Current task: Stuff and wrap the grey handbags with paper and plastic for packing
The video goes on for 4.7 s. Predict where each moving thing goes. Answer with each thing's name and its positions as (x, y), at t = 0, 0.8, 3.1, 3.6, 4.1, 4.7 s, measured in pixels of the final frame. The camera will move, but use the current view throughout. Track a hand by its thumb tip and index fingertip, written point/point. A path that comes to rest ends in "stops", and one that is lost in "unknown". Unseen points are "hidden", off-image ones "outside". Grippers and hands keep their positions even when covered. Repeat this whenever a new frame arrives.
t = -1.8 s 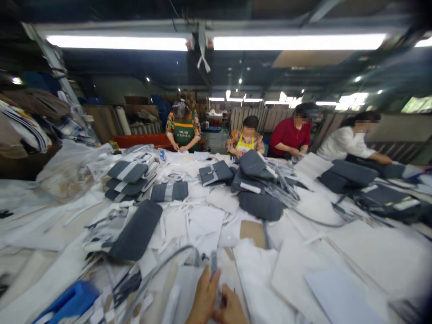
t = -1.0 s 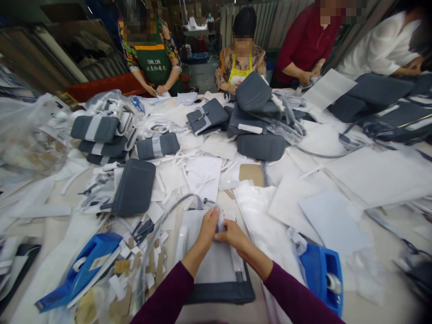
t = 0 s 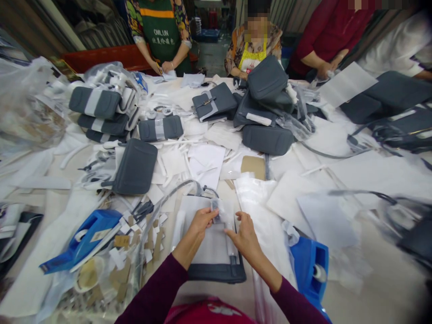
grey handbag with white wrapping: (209, 245) (198, 256) hidden hidden (201, 266) (202, 260)
folded strap bundle in white wrap: (218, 212) (226, 238) hidden hidden (222, 246) (224, 239)
small brown cardboard strip: hidden hidden hidden (143, 249) (153, 230) (244, 243)
left hand: (222, 211)/(218, 216) (225, 231)/(225, 229) unknown
right hand: (228, 230)/(234, 215) (228, 257)/(228, 255) (146, 237)/(141, 238) (145, 247)/(146, 248) (175, 229)/(172, 230) (256, 244)/(260, 244)

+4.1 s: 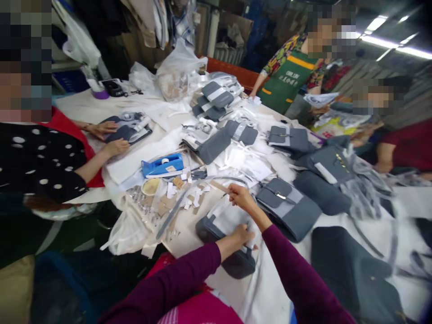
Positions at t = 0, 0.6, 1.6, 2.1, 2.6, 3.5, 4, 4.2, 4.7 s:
grey handbag with white wrapping: (227, 236) (234, 231) (235, 232) (236, 235) (232, 234) stops
small brown cardboard strip: (219, 186) (269, 247) (259, 235) hidden hidden hidden hidden hidden hidden
right hand: (233, 196)/(229, 196) (280, 256)/(282, 259) (261, 236)/(263, 238) (269, 235)/(265, 235) (255, 226)/(254, 229) (253, 226)/(248, 226) (255, 226)/(255, 231) (258, 230)/(255, 235) (265, 233)/(254, 231)

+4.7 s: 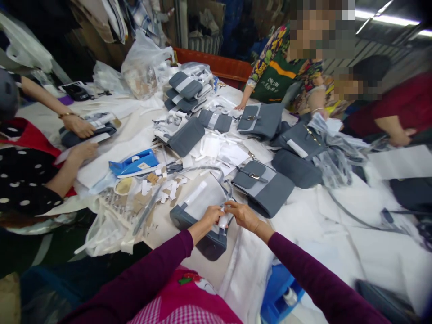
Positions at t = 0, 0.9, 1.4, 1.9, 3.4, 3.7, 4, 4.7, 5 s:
long grey strap in plastic sleeve: (164, 181) (164, 181) (164, 181) (164, 181) (164, 181) (164, 181) (164, 181) (175, 165) (176, 159)
folded strap bundle in white wrap: (223, 219) (230, 211) (229, 211) (227, 216) (229, 213) (229, 213) (228, 214) (227, 210) (227, 210)
left hand: (227, 215)/(228, 213) (230, 216)/(229, 211) (230, 215)/(226, 210) (227, 214)/(222, 208) (228, 214)/(227, 209) (229, 214)/(228, 208) (228, 214)/(226, 209) (181, 175)/(182, 169) (177, 167)/(180, 166)
right hand: (234, 214)/(223, 213) (291, 321)/(296, 323) outside (259, 256)/(259, 258) (232, 217)/(234, 212) (231, 216)/(232, 211) (229, 211)/(233, 208) (234, 213)/(242, 210) (203, 198)/(203, 192)

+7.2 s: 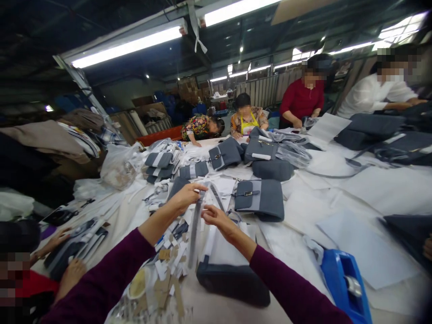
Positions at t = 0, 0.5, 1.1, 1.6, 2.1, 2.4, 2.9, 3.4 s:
long grey strap in plastic sleeve: (199, 202) (222, 220) (222, 229) (218, 221) (215, 221) (218, 220) (206, 213) (213, 221)
left hand: (201, 198)/(208, 191) (222, 232)/(225, 234) (226, 234)/(225, 235) (214, 245)/(214, 250) (219, 227)/(220, 226) (222, 230)/(226, 231) (211, 227)/(213, 224) (209, 233)/(212, 228)
right hand: (205, 215)/(203, 210) (217, 197)/(218, 202) (216, 224)/(220, 229) (229, 185)/(222, 184) (213, 251)/(210, 255) (218, 238)/(216, 244) (232, 230)/(220, 246) (220, 236)/(218, 244)

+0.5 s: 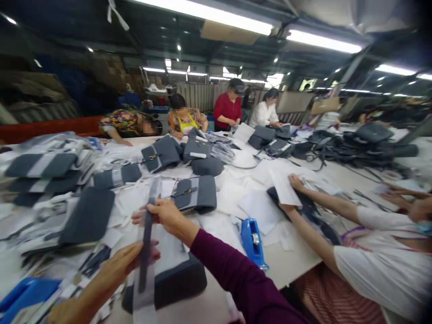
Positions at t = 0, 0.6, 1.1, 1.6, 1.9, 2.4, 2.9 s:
long grey strap in plastic sleeve: (148, 229) (149, 239) (146, 232) (142, 233) (145, 230) (128, 227) (137, 233)
left hand: (149, 242)/(157, 244) (155, 243)/(156, 244) (142, 261)/(143, 267) (147, 238)/(151, 236) (151, 240)/(158, 239) (134, 242)/(139, 237) (131, 250)/(137, 242)
right hand: (144, 204)/(146, 209) (143, 235)/(149, 240) (163, 189)/(155, 189) (139, 269)/(139, 275) (146, 251)/(146, 259) (165, 236)/(151, 259) (150, 247)/(148, 258)

